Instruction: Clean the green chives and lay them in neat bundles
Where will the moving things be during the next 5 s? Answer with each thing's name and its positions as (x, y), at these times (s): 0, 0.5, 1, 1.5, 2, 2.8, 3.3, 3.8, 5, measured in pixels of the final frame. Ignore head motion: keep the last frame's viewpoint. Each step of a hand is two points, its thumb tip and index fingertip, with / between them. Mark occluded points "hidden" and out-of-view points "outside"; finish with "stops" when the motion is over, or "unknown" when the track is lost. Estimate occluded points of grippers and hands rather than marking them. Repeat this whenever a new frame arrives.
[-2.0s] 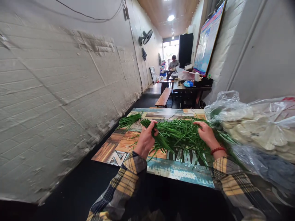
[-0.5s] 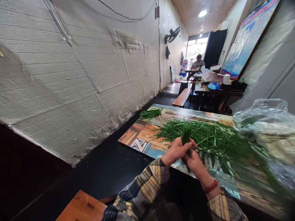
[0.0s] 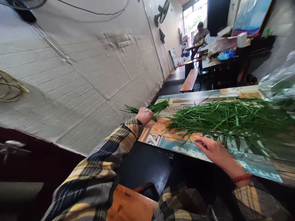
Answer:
bundle of green chives: (142, 114) (150, 120) (147, 118) (147, 120) (149, 127) (158, 136) (158, 136) (157, 133) (164, 119)
large loose pile of chives: (224, 118) (224, 118) (224, 118) (224, 118) (225, 119) (227, 116) (223, 117) (227, 119) (216, 116)
left hand: (149, 115)/(149, 119) (161, 123)/(157, 126) (164, 121)/(155, 122) (150, 124)/(146, 125) (152, 129)/(150, 131) (161, 135)/(163, 132) (160, 134)/(163, 132) (161, 132)/(163, 130) (193, 135)/(194, 132)
right hand: (197, 144)/(194, 142) (198, 144)/(194, 142) (192, 138)/(188, 137) (172, 132)/(170, 132) (174, 130)/(171, 126) (170, 121)/(169, 117) (166, 123)/(163, 120) (189, 126)/(187, 120) (267, 117)/(259, 116)

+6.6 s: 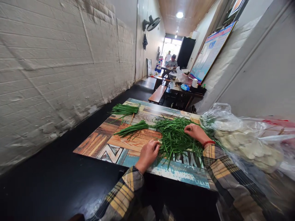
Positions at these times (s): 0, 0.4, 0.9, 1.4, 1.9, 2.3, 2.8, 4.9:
handful of green chives: hidden hidden hidden (182, 116) (181, 123) (183, 125) (181, 129) (185, 124)
left hand: (159, 146)/(160, 145) (159, 146)/(160, 145) (159, 146)/(161, 145) (158, 146)/(161, 146) (159, 147)/(160, 147) (158, 145)/(160, 144) (173, 130)/(171, 113) (178, 116)/(175, 117)
right hand: (186, 131)/(185, 131) (180, 128)/(177, 121) unknown

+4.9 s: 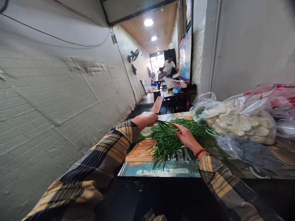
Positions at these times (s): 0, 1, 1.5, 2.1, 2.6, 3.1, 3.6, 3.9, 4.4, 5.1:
handful of green chives: (164, 126) (157, 133) (157, 133) (158, 132) (160, 137) (162, 145) (162, 140) (163, 136) (160, 137) (160, 135)
left hand: (154, 123)/(154, 124) (150, 135)/(149, 140) unknown
right hand: (176, 131)/(173, 126) (168, 130)/(167, 135) (156, 146)/(156, 146) (156, 148)/(153, 143) (156, 137)/(155, 136) (160, 139)/(158, 143) (156, 138)/(159, 139) (159, 131)/(160, 134) (159, 132)/(158, 139) (155, 135)/(157, 134)

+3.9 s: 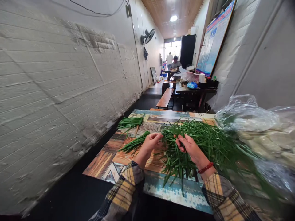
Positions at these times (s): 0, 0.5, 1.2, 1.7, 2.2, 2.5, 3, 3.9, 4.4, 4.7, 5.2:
handful of green chives: (182, 144) (177, 144) (176, 141) (177, 142) (178, 141) (180, 142) (182, 142) (183, 138) (178, 142) (183, 142) (188, 139)
left hand: (163, 134)/(164, 137) (173, 134)/(173, 135) (168, 129)/(167, 131) (170, 132)/(168, 135) (171, 133)/(170, 135) (171, 132)/(170, 135) (157, 125)/(155, 127) (175, 135)/(175, 139) (173, 132)/(175, 139) (164, 127)/(166, 131) (162, 126)/(163, 129)
right hand: (178, 136)/(176, 139) (176, 136)/(172, 145) (170, 140)/(172, 137) (172, 138)/(172, 142) (173, 137)/(174, 140) (174, 136)/(174, 137) (177, 135)/(178, 140) (179, 134)/(180, 129) (174, 137)/(171, 134) (181, 133)/(177, 135) (183, 133)/(181, 136)

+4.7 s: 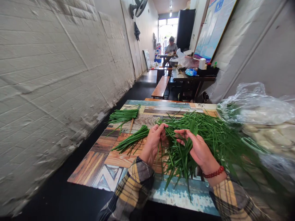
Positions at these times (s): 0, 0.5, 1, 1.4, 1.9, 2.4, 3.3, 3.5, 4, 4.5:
handful of green chives: (189, 141) (196, 139) (183, 142) (182, 142) (186, 142) (176, 144) (165, 139) (171, 142) (174, 143) (170, 140)
left hand: (166, 124)/(167, 128) (163, 123)/(164, 126) (181, 134)/(181, 138) (176, 130)/(176, 133) (164, 123)/(164, 129) (181, 135)/(176, 142) (174, 130)/(174, 132) (184, 141)/(181, 141) (184, 146)/(180, 148) (180, 136)/(177, 138)
right hand: (187, 131)/(181, 133) (190, 131)/(186, 134) (178, 137)/(177, 143) (178, 138)/(173, 142) (180, 137)/(177, 142) (176, 141)/(173, 148) (181, 136)/(176, 142) (176, 143)/(177, 148) (175, 152)/(172, 145) (174, 146)/(172, 132)

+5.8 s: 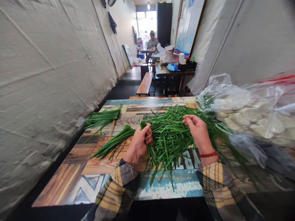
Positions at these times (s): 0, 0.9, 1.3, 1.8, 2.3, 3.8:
handful of green chives: (147, 139) (149, 139) (151, 140) (153, 140) (146, 135) (136, 136)
left hand: (153, 126)/(152, 128) (156, 127)/(157, 132) (162, 132)/(157, 136) (163, 134)/(159, 136) (147, 125)/(150, 125) (141, 121)/(142, 126)
right hand: (186, 119)/(183, 119) (175, 125)/(174, 125) (163, 134)/(163, 136) (162, 135)/(162, 139) (166, 132)/(163, 134) (172, 134)/(176, 139)

